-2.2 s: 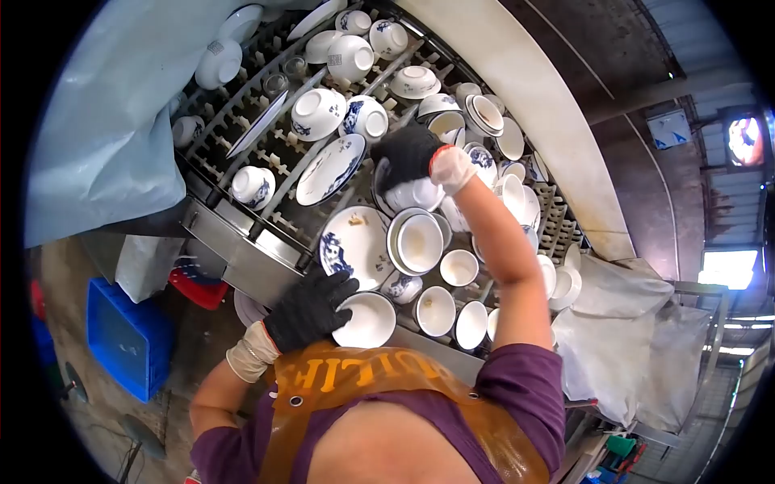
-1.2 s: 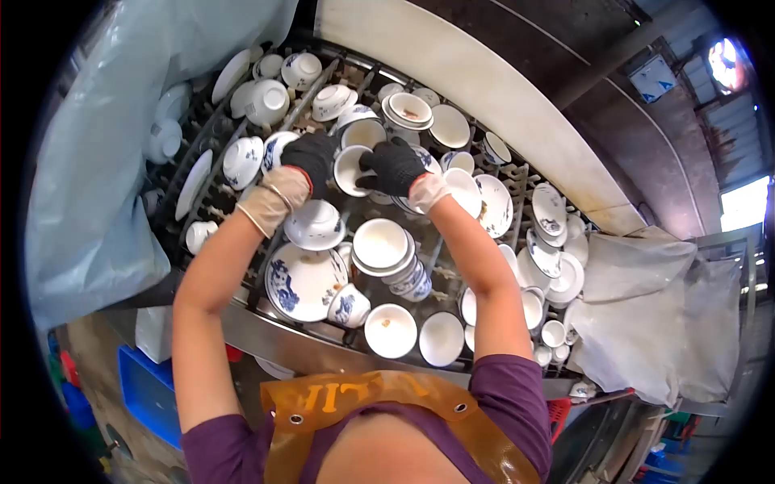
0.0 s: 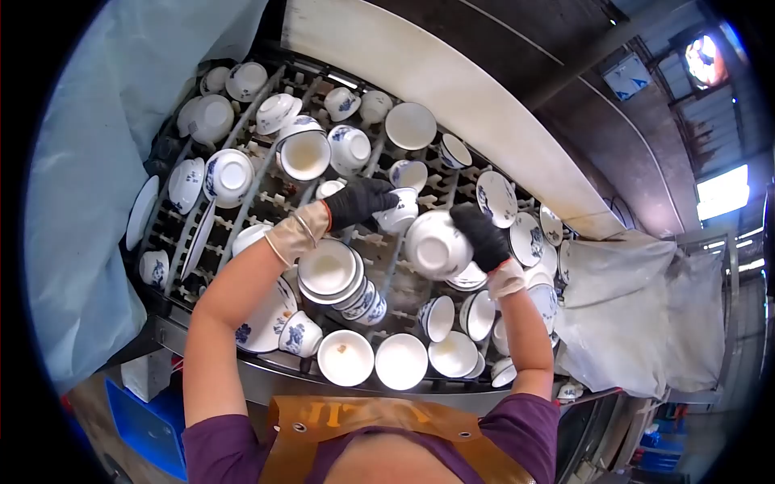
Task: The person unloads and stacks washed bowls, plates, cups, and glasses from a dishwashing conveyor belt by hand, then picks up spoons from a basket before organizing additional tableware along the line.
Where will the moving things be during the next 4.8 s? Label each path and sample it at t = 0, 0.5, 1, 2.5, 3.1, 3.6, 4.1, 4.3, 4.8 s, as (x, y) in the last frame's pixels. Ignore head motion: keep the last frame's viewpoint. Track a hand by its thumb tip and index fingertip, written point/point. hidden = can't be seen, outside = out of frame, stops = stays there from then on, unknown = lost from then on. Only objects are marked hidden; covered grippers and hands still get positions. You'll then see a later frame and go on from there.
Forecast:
blue-patterned white bowl: (304, 154) (307, 151) (289, 198) stops
stack of blue-patterned bowls: (334, 276) (334, 276) (334, 276) (334, 276) (332, 265) (335, 276) (389, 326) (465, 362) (444, 359)
blue-patterned plate: (467, 272) (467, 272) (467, 272) (470, 257) (455, 222) (448, 228) hidden hidden hidden
left hand: (396, 202)/(396, 201) (295, 167)/(301, 161) (284, 196)/(291, 178) (390, 133)/(389, 116) (350, 295)/(349, 269) (340, 307)/(330, 283) (419, 374)/(407, 354) (472, 391)/(469, 372) (385, 393)/(374, 382)
right hand: (452, 230)/(450, 211) (419, 180)/(424, 162) (412, 142)/(410, 126) (470, 244)/(469, 229) (474, 200)/(479, 186) (516, 211)/(522, 188) (375, 285)/(367, 266) (333, 300)/(321, 278) (288, 283)/(272, 269)

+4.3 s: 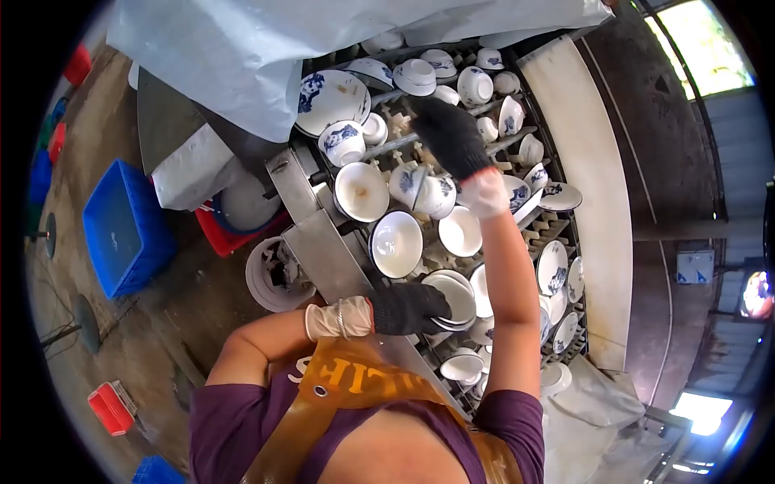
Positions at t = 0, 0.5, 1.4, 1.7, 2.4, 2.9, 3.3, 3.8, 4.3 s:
stack of blue-patterned bowls: (448, 299) (439, 268) (439, 268) (439, 268) hidden hidden hidden hidden hidden
large blue-patterned plate: (332, 102) (342, 102) (386, 104) (386, 104) (386, 104) hidden hidden hidden hidden
blue-rimmed white bowl: (396, 244) (396, 244) (396, 244) (396, 244) (390, 228) (391, 215) stops
small white bowl: hidden hidden hidden hidden (476, 240) (476, 239) (444, 274) (439, 267) (439, 267)
small white cup: hidden hidden hidden hidden (447, 327) (447, 327) (447, 327) (447, 332) (451, 305)
white bowl: hidden hidden hidden hidden (537, 241) (538, 233) (522, 255) stops
white plate: hidden hidden hidden hidden (512, 286) (512, 286) (512, 286) (512, 286) (520, 309)
small blue-patterned plate: hidden hidden hidden hidden (557, 261) (557, 261) (549, 262) (574, 246) (574, 246)
left hand: (435, 329)/(446, 307) (368, 242)/(375, 212) (372, 139)/(366, 105) (405, 161)/(411, 128) (381, 237)/(392, 216) (466, 258)/(470, 249) (478, 258)/(493, 243) (466, 334)/(469, 328) (469, 355)/(489, 352)
right hand: (412, 119)/(415, 103) (374, 108)/(372, 91) (422, 169)/(422, 158) (445, 188)/(447, 180) (531, 328)/(532, 318) (532, 261)/(530, 259) (558, 242)/(569, 236) (532, 280)/(537, 263) (541, 308)/(536, 302)

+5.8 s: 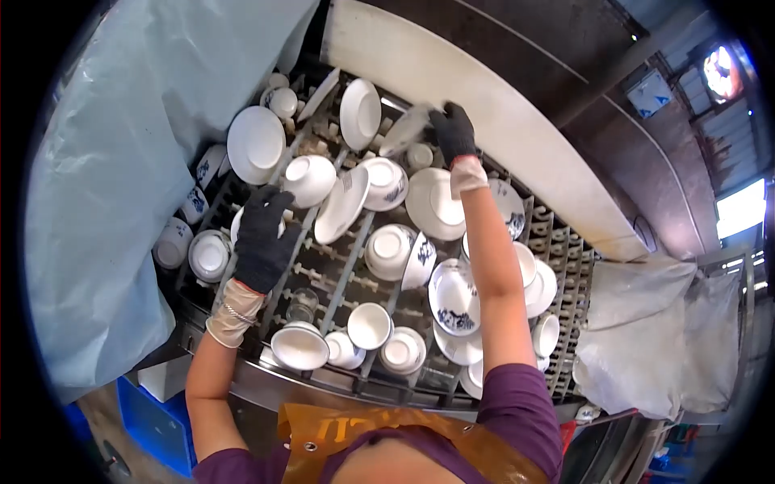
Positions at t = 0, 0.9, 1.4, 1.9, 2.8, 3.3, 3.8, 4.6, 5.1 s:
blue-patterned white bowl: (299, 346) (301, 344) (285, 336) (316, 265) (319, 273) stops
small white cup: (369, 325) (369, 325) (369, 325) (367, 320) (358, 299) stops
blue-patterned white bowl: (419, 261) (419, 261) (416, 305) (425, 304) (444, 294) (432, 307) (448, 295) stops
small blue-patterned plate: hidden hidden (499, 229) (499, 229) (494, 206) (496, 198) stops
large blue-patterned plate: (454, 296) (454, 296) (454, 296) (454, 296) (454, 296) (454, 296) (454, 296) (492, 340) (486, 324)
blue-patterned plate: hidden (496, 316) (496, 316) (496, 316) (496, 316) (496, 316) (503, 318) (493, 260) (493, 260)
white plate with square stamp: hidden hidden hidden hidden hidden hidden (537, 274) (533, 281) (521, 284)
left hand: (292, 226)/(288, 197) (314, 372)/(313, 354) (311, 354)/(298, 335) (300, 253)/(305, 235) (442, 316)/(443, 277) (437, 316)/(434, 276) (454, 341)/(471, 309) (500, 369)/(498, 362) (505, 347)/(495, 349)
right hand: (431, 111)/(443, 104) (455, 208)/(441, 197) (418, 313)/(426, 299) (380, 350)/(366, 335) (506, 194)/(514, 181) (528, 236)/(532, 224) (517, 293)/(516, 281) (542, 288)/(558, 260) (535, 295)/(540, 278)

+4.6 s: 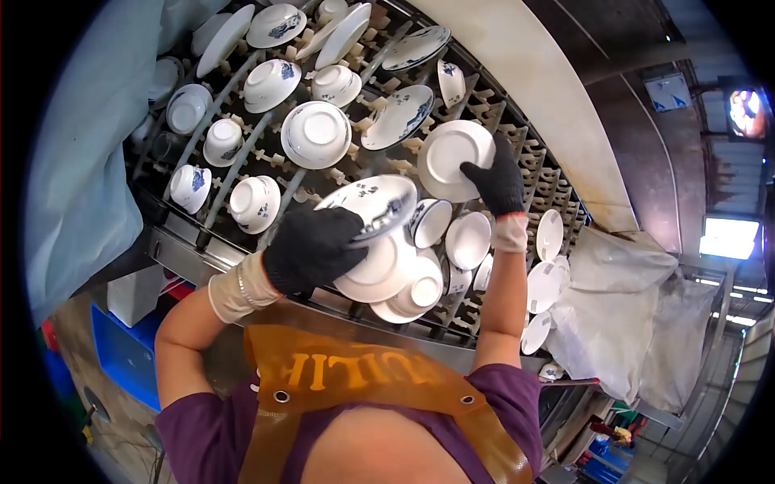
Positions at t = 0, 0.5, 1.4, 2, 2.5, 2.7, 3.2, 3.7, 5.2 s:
large blue-patterned plate: (367, 209) (366, 187) (346, 153) (346, 153) (346, 153) (346, 153) (346, 153) (346, 153) hidden
white plate with square stamp: (457, 160) (433, 153) (429, 133) (429, 133) (429, 133) (429, 133) (429, 133) (429, 133) hidden
white plate with square stamp: (374, 264) (374, 264) (378, 261) (399, 236) (416, 215) stops
white plate with square stamp: (407, 290) (407, 290) (407, 290) (407, 290) (407, 290) (407, 290) (407, 290) (423, 288) (421, 250)
white bowl with square stamp: (420, 289) (420, 289) (420, 289) (420, 289) (420, 289) (420, 289) (420, 289) (432, 290) (447, 325)
white bowl with square stamp: (469, 240) (469, 240) (469, 240) (469, 240) (473, 239) (514, 213) (499, 204) stops
clear drinking glass: (286, 241) (286, 241) hidden hidden (313, 248) (318, 249) (330, 252) (343, 256) hidden
left hand: (357, 246)/(354, 231) (374, 216)/(358, 215) (314, 267)/(330, 230) (309, 255)/(317, 220) (310, 261)/(299, 213) (341, 241)/(322, 215) (356, 259)/(368, 235) (394, 298)/(407, 266) (415, 315)/(413, 294)
right hand: (465, 166)/(494, 137) (448, 167)/(453, 139) (411, 261)/(425, 226) (437, 261)/(422, 260) (492, 232)/(499, 218) (496, 221)/(510, 206) (496, 150)/(506, 135) (454, 180)/(464, 151) (454, 288)/(449, 263)

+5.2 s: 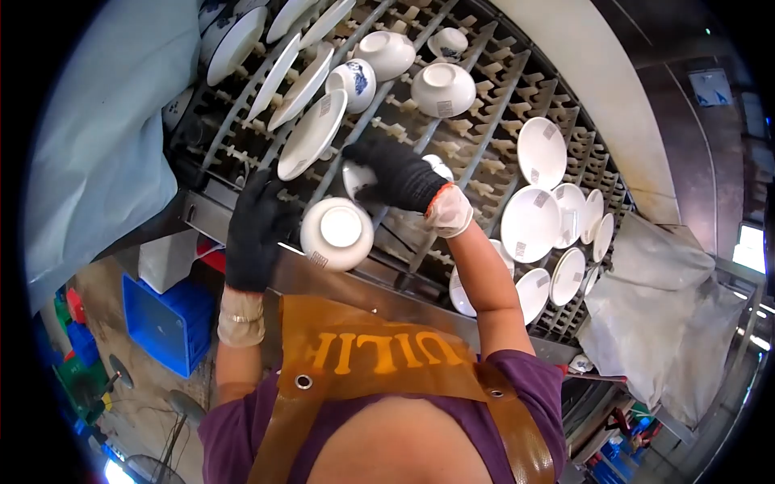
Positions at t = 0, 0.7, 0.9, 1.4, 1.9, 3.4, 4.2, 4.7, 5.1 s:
white bowl with square stamp: (337, 232) (385, 248) (403, 247) (401, 249) (365, 240) (400, 228) stops
small blue-patterned cup: (358, 179) (368, 189) (370, 192) (358, 184) stops
clear drinking glass: hidden hidden hidden hidden hidden hidden (608, 174) (591, 173) hidden
white plate with square stamps: (475, 281) (475, 281) (475, 281) (475, 281) (475, 281) (475, 281) (475, 281) (481, 277) (487, 267)
white plate with square stamps: hidden hidden hidden hidden hidden (543, 196) (578, 139) stops
white plate with square stamps: hidden hidden hidden hidden hidden (585, 243) (585, 243) (581, 222) (575, 187)
white plate with square stamps: hidden hidden hidden hidden hidden hidden (606, 221) (606, 221) (585, 211)
left hand: (281, 205)/(280, 175) (375, 270)/(366, 219) (374, 250)/(358, 201) (390, 275)/(387, 246) (315, 244)/(323, 232) (469, 239)/(486, 198) (482, 219)/(489, 194) (485, 329)/(497, 282) (490, 315)/(504, 296)
right hand: (363, 188)/(349, 149) (356, 195)/(347, 171) (338, 199)/(345, 173) (378, 129)/(384, 124) (491, 80)/(481, 66) (568, 188)/(575, 171) (586, 170)/(611, 159) (601, 207)/(601, 204) (604, 203)/(611, 197)

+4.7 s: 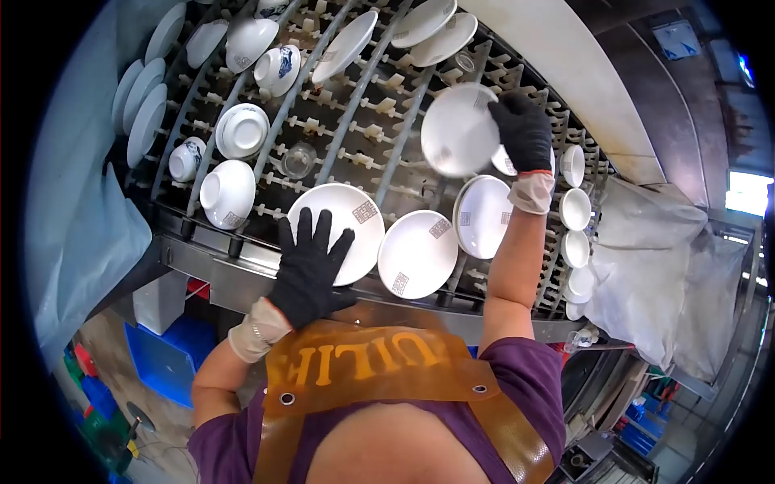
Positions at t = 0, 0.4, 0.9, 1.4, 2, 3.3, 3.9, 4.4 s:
white plate with square stamps: (337, 232) (338, 218) (384, 113) (384, 113) (384, 113) hidden hidden hidden
white plate with square stamps: (418, 254) (418, 254) (418, 254) (418, 256) (421, 209) (412, 207) stops
white plate with square stamps: (461, 129) (453, 95) (453, 95) (453, 95) (453, 95) hidden hidden hidden
white plate with square stamps: (504, 157) (507, 137) (504, 105) (504, 105) (504, 105) hidden hidden hidden
pair of white stamped plates: (482, 217) (482, 217) (485, 237) (477, 162) (477, 162) hidden hidden hidden
white dish with square stamps: (544, 180) (544, 180) (544, 180) (536, 188) (519, 185) stops
small blue-patterned bowl: hidden (522, 232) (522, 232) (522, 232) (515, 260) (487, 241) stops
left hand: (349, 299)/(346, 233) (349, 279)/(358, 250) (401, 235)/(407, 185) (417, 310)/(415, 246) (438, 248)/(423, 215) (418, 310)/(414, 302) (420, 310)/(413, 301) (446, 314)/(443, 301)
right hand: (491, 105)/(497, 104) (525, 118)/(536, 112) (501, 226)/(498, 206) (536, 159)/(546, 144) (514, 257)/(514, 239) (582, 182)/(598, 172) (588, 191)/(610, 173) (590, 204)/(586, 191)

